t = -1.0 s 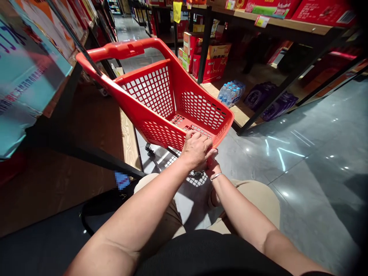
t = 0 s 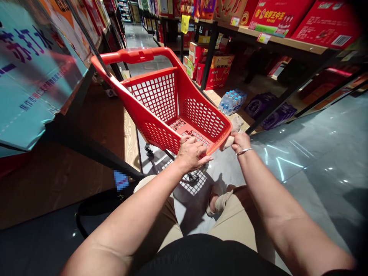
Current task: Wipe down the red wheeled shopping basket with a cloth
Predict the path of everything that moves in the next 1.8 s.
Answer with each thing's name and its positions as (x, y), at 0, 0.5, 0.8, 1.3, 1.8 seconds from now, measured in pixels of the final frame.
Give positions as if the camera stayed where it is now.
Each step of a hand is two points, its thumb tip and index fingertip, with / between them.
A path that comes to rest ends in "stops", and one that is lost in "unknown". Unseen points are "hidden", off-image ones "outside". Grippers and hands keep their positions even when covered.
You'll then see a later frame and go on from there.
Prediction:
off-white cleaning cloth: (233, 129) (214, 149) (219, 126) (203, 150) (206, 142)
left hand: (214, 158)/(203, 156) (211, 160)/(202, 157) (211, 157)/(201, 158) (206, 159)/(197, 159) (196, 150)/(185, 153)
right hand: (229, 132)/(234, 129) (212, 160)/(217, 154) (228, 133)/(222, 127) (204, 152)/(200, 152) (212, 141)/(209, 139)

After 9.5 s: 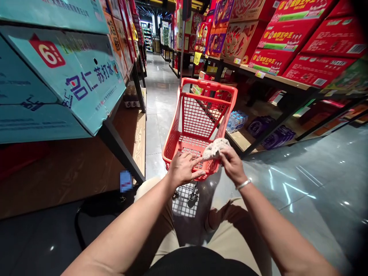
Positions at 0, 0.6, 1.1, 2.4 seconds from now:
off-white cleaning cloth: (215, 149) (218, 131) (204, 144) (217, 127)
left hand: (204, 172)/(200, 159) (206, 177)/(205, 159) (203, 171)/(195, 162) (193, 165)/(197, 157)
right hand: (220, 155)/(217, 154) (218, 133)/(215, 133) (203, 152)/(201, 151) (216, 131)/(215, 130)

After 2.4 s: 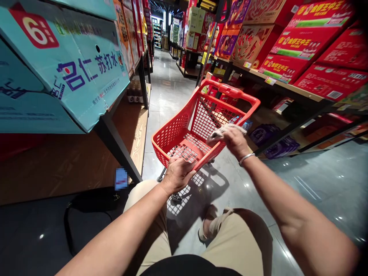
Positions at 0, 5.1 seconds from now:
red wheeled shopping basket: (195, 132) (213, 137)
left hand: (194, 171)/(198, 163) (196, 163)/(193, 160)

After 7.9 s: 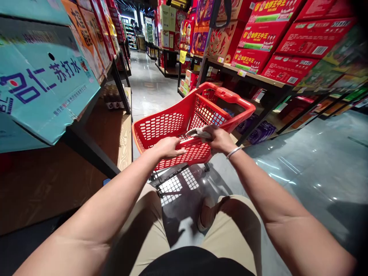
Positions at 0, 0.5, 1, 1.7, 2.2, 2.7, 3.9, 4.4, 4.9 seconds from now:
red wheeled shopping basket: (186, 129) (186, 131) (185, 132) (182, 132) (182, 133) (182, 132) (182, 134) (182, 137) (183, 133)
off-white cleaning cloth: (200, 133) (228, 122) (235, 123) (202, 157) (198, 163) (182, 160) (187, 142) (255, 130) (242, 142)
left hand: (186, 150)/(180, 147) (192, 142)/(192, 136) (197, 137)/(192, 137) (193, 136)/(190, 138) (199, 139)/(186, 142) (198, 138)/(189, 143) (190, 144)/(187, 146) (186, 141)/(177, 145) (208, 142)/(207, 135)
right hand: (208, 140)/(202, 131) (240, 128)/(232, 119) (237, 135)/(235, 121) (204, 168)/(202, 158) (206, 170)/(201, 163) (185, 166)/(179, 164) (195, 147)/(187, 143) (260, 137)/(260, 128) (225, 161)/(237, 150)

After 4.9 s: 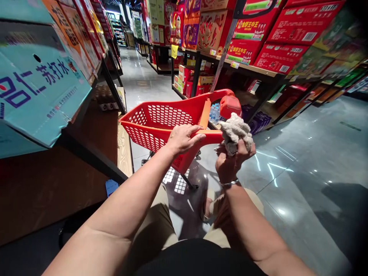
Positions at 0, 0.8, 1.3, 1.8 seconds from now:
red wheeled shopping basket: (178, 129) (176, 133) (174, 133) (171, 135)
off-white cleaning cloth: (236, 132) (228, 105) (212, 115) (194, 119)
left hand: (204, 135)/(202, 129) (203, 142)/(201, 136) (202, 145)/(193, 130) (204, 149)/(193, 128)
right hand: (221, 152)/(231, 140) (234, 110)/(232, 103) (216, 116)/(213, 111) (198, 125)/(202, 124)

